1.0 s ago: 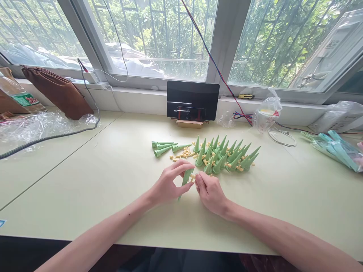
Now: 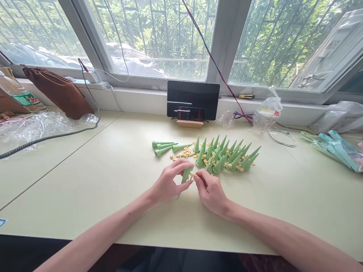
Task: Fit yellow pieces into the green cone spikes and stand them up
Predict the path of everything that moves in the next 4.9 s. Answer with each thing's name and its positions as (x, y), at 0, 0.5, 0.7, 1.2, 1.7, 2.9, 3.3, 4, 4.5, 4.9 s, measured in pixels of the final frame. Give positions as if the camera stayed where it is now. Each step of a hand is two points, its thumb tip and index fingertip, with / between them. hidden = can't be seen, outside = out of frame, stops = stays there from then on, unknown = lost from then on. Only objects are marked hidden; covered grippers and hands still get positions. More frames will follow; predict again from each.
left hand: (190, 179)/(196, 168) (191, 180)/(197, 169) (190, 180)/(197, 169) (191, 180)/(197, 169) (191, 178)/(197, 168) (189, 171)/(191, 164) (189, 172)/(191, 165) (173, 156)/(177, 156) (179, 155)/(183, 152) (175, 154)/(177, 156)
right hand: (196, 177)/(197, 183) (197, 175)/(200, 186) (196, 175)/(200, 187) (197, 175)/(200, 187) (196, 174)/(199, 185) (188, 194)/(188, 202) (190, 194)/(193, 204) (191, 191)/(200, 203) (187, 194)/(195, 203) (186, 192)/(193, 201)

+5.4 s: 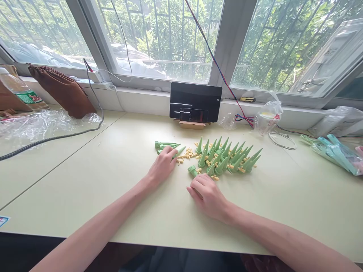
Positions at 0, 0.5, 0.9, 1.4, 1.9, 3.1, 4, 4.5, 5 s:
green cone spike: (179, 153) (170, 140) (159, 135) (167, 142) (166, 143) (175, 152) (184, 159) stops
yellow plastic valve: (180, 161) (180, 161) (180, 161) (180, 161) (177, 167) (178, 182) (185, 172) stops
left hand: (177, 157)/(180, 156) (168, 143)/(168, 141) (158, 137)/(159, 135) (167, 142)/(165, 141) (171, 146)/(170, 143) (176, 153)/(178, 149) (185, 159)/(186, 165) (185, 158)/(186, 170) (187, 159)/(186, 171)
right hand: (190, 187)/(194, 196) (182, 192)/(176, 196) (152, 184)/(146, 181) (173, 181)/(169, 183) (187, 164)/(181, 166) (189, 184)/(179, 187) (189, 179)/(185, 174) stops

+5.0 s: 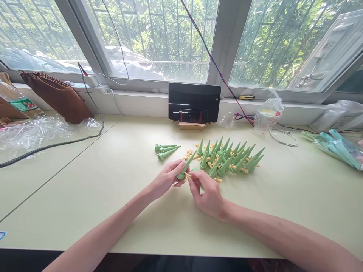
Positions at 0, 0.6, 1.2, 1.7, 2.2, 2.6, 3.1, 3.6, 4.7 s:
left hand: (188, 162)/(188, 174) (188, 163)/(188, 175) (191, 166)/(186, 179) (189, 166)/(186, 180) (189, 165)/(187, 177) (188, 164)/(190, 172) (187, 163)/(184, 174) (190, 166)/(185, 178) (190, 172)/(195, 175)
right hand: (191, 181)/(187, 178) (191, 182)/(189, 180) (189, 185)/(189, 185) (189, 185)/(190, 188) (190, 182)/(191, 188) (194, 176)/(192, 180) (188, 182)/(189, 175) (192, 181)/(190, 181) (194, 177)/(196, 187)

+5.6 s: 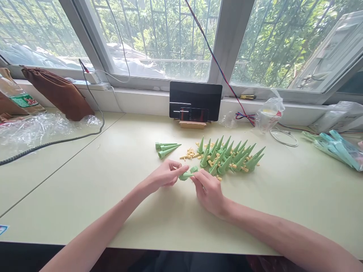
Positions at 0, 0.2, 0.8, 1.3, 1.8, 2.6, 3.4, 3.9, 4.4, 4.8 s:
green cone spike: (187, 175) (186, 177) (187, 183) (186, 182) (182, 176) stops
yellow plastic valve: (192, 177) (192, 178) (193, 175) (192, 175) (190, 168) (190, 168) (190, 168) (190, 167) stops
left hand: (191, 168)/(175, 177) (191, 170)/(180, 178) (192, 175)/(187, 173) (193, 174)/(189, 171) (187, 163)/(181, 167) stops

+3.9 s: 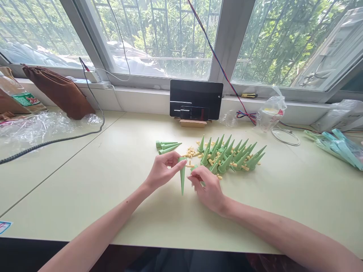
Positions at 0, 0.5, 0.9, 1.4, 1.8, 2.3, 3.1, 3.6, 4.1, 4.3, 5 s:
green cone spike: (183, 174) (182, 173) (182, 173) (181, 174) (181, 175) (181, 181) (180, 182) (182, 183) (183, 180) (182, 179) (178, 178)
yellow plastic valve: (190, 165) (189, 164) (189, 164) (189, 165) (189, 167) (190, 173) (189, 175) (191, 175) (192, 173) (191, 173) (188, 174)
left hand: (187, 161)/(181, 166) (186, 161)/(180, 165) (187, 161)/(181, 165) (187, 161)/(181, 165) (187, 162)/(181, 167) (189, 166)/(181, 172) (188, 167)/(180, 173) (189, 167)/(182, 173) (189, 169)/(184, 172) (189, 170)/(187, 171) (187, 167)/(186, 165)
right hand: (193, 176)/(193, 181) (194, 176)/(189, 180) (193, 176)/(191, 184) (195, 176)/(199, 189) (194, 177)/(195, 169) (192, 177)/(190, 172) (192, 179)/(187, 171) (194, 178)/(187, 173) (195, 175)/(189, 178) (194, 175)/(191, 180) (192, 172)/(190, 186)

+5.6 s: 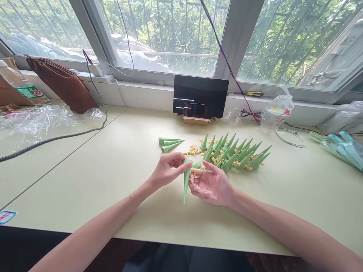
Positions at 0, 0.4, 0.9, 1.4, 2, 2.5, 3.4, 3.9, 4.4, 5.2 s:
green cone spike: (187, 179) (187, 180) (188, 179) (178, 178) (178, 193) (178, 196) (179, 197) (175, 175) (180, 181) (188, 173)
yellow plastic valve: (195, 172) (195, 172) (196, 173) (190, 174) (193, 193) (194, 197) (194, 196) (186, 169) (190, 174) (196, 171)
left hand: (192, 163)/(187, 168) (192, 163)/(185, 169) (192, 162)/(184, 170) (189, 161)/(183, 169) (201, 176)/(191, 185) (204, 177)/(191, 188) (203, 178)/(193, 188) (189, 156)/(179, 168) (191, 162)/(181, 170) (190, 154)/(178, 173)
right hand: (201, 160)/(194, 180) (201, 160)/(195, 181) (200, 161)/(195, 181) (201, 162)/(198, 188) (199, 172)/(204, 212) (196, 179)/(202, 214) (193, 178)/(199, 214) (193, 172)/(194, 184) (190, 177)/(192, 183) (198, 173)/(198, 180)

